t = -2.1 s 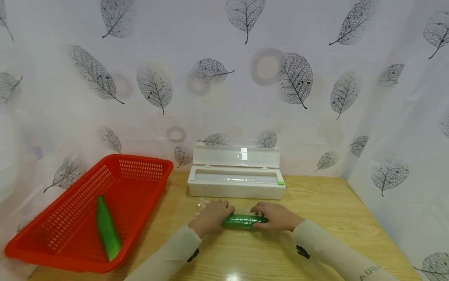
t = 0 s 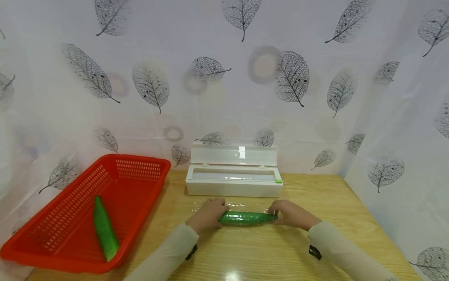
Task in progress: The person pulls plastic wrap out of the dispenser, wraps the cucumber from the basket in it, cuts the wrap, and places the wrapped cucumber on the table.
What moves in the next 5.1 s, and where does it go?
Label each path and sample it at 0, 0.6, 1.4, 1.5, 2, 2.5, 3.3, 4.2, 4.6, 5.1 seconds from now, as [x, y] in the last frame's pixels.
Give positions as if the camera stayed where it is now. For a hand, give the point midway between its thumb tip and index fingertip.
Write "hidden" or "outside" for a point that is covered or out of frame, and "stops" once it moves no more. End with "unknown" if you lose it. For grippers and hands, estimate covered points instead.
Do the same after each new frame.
green cucumber: [243, 219] [242, 216] [241, 211] [240, 211] [239, 211] stops
left hand: [226, 220] [224, 216] [224, 212] [224, 211] [220, 211] [219, 213] [217, 213] [208, 207] [207, 206] [205, 210]
right hand: [271, 220] [272, 218] [259, 215] [258, 214] [258, 214] [260, 213] [262, 212] [262, 210] [261, 208] [260, 205]

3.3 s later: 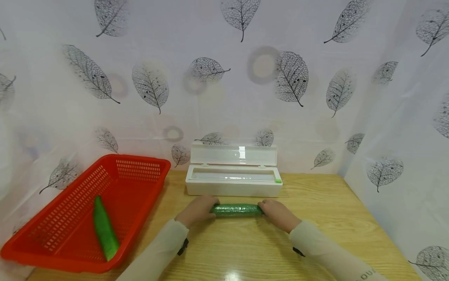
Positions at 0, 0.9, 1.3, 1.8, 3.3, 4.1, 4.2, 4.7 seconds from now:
left hand: [216, 213] [207, 207] [207, 206] [205, 210] [214, 203] [199, 201] [202, 201] [203, 206]
right hand: [262, 212] [262, 210] [261, 208] [259, 205] [252, 206] stops

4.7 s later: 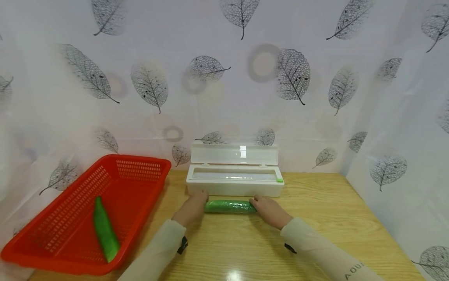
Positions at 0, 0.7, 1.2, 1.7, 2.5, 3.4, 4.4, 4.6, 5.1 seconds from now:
green cucumber: [236, 207] [236, 205] [236, 205] [236, 204] [237, 206] [241, 206] [273, 209] [285, 210] [315, 208]
clear plastic wrap sheet: [236, 207] [236, 205] [236, 205] [236, 204] [237, 206] [241, 206] [273, 209] [285, 210] [315, 208]
left hand: [204, 206] [211, 205] [217, 202] [215, 204] [217, 204] [221, 206] [228, 193] [216, 184] [206, 182]
right hand: [254, 205] [254, 204] [252, 204] [253, 203] [253, 201] [249, 205] [279, 211] [290, 211] [321, 212]

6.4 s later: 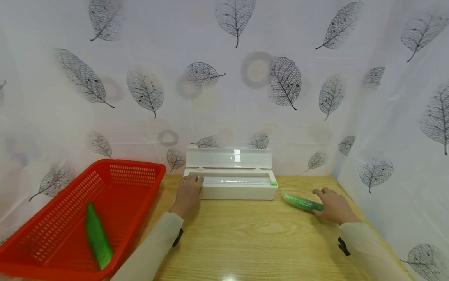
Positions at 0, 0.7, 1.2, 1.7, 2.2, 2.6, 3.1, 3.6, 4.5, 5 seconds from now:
left hand: [202, 184] [214, 186] [215, 185] [216, 184] [216, 183] [209, 179] [204, 178] [202, 174] [200, 171] [200, 170]
right hand: [312, 203] [250, 189] [246, 188] [247, 187] [246, 186] [251, 180] [257, 181] [258, 178] [261, 174] [263, 172]

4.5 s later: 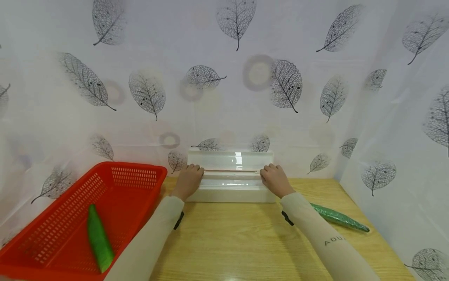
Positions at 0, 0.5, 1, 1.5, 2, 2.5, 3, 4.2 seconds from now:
clear plastic wrap sheet: [232, 176] [232, 176] [233, 176] [233, 178] [233, 180] [233, 183] [233, 185] [233, 189]
left hand: [201, 173] [201, 172] [200, 174] [199, 176] [198, 180] [198, 183] [197, 189] [197, 195]
right hand: [262, 176] [265, 175] [266, 174] [269, 178] [269, 180] [269, 184] [270, 188] [271, 192]

